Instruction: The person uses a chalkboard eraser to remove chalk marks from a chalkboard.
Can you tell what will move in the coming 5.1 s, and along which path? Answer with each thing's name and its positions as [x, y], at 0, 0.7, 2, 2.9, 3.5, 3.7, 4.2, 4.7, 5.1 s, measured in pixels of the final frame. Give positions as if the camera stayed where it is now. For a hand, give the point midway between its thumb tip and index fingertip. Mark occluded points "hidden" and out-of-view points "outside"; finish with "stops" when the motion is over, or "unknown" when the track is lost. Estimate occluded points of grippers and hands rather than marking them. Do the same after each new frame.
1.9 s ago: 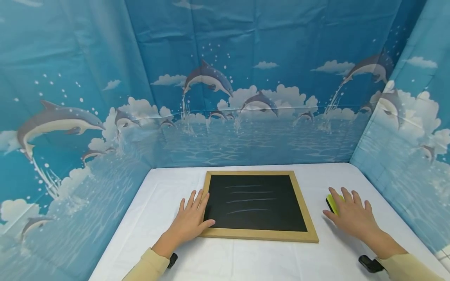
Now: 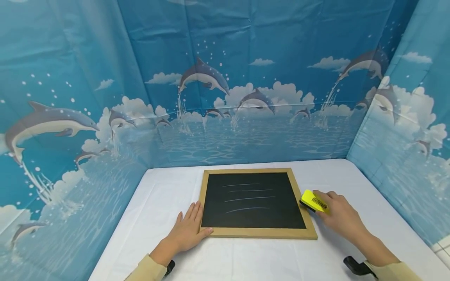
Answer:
yellow chalkboard eraser: [316, 203] [301, 204] [276, 204] [237, 212] [273, 207] [274, 208] [237, 210] [230, 211] [248, 209]
right hand: [323, 203] [307, 206] [280, 208] [243, 214] [279, 211] [280, 210] [244, 213] [238, 214] [255, 210]

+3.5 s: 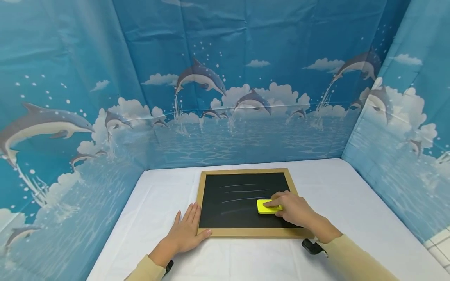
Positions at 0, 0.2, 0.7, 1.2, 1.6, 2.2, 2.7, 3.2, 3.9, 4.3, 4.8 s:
yellow chalkboard eraser: [270, 206] [271, 207] [235, 210] [228, 211] [245, 209] [273, 207] [276, 201] [285, 196] [251, 199] [231, 200] [232, 201]
right hand: [276, 210] [278, 210] [242, 213] [235, 214] [252, 210] [281, 207] [285, 202] [294, 197] [259, 199] [238, 201] [239, 202]

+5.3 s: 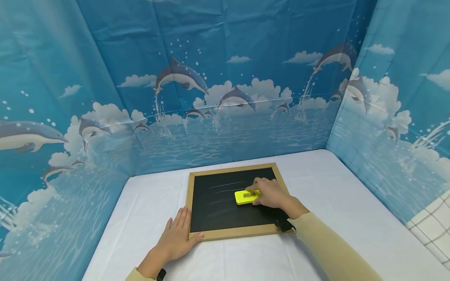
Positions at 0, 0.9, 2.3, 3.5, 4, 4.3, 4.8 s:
yellow chalkboard eraser: [247, 197] [234, 197] [253, 197] [273, 184] [262, 186] [242, 188] [220, 192]
right hand: [256, 197] [242, 198] [260, 197] [280, 185] [268, 186] [249, 188] [227, 192]

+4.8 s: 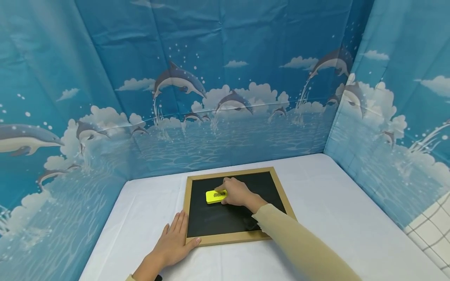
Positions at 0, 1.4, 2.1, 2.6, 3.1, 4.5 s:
yellow chalkboard eraser: [218, 196] [255, 190] [217, 197] [227, 194] [251, 190] [233, 185]
right hand: [225, 196] [262, 191] [225, 197] [235, 195] [257, 191] [239, 186]

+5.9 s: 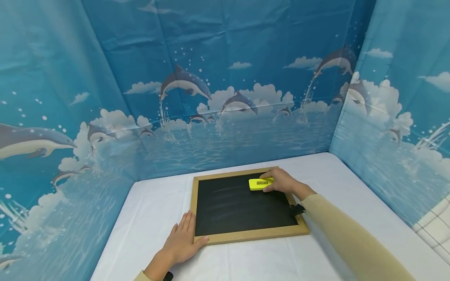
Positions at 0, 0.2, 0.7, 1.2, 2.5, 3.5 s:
yellow chalkboard eraser: [261, 184] [251, 184] [214, 190] [220, 190] [271, 175] [314, 194]
right hand: [267, 184] [258, 184] [223, 190] [227, 189] [280, 176] [323, 199]

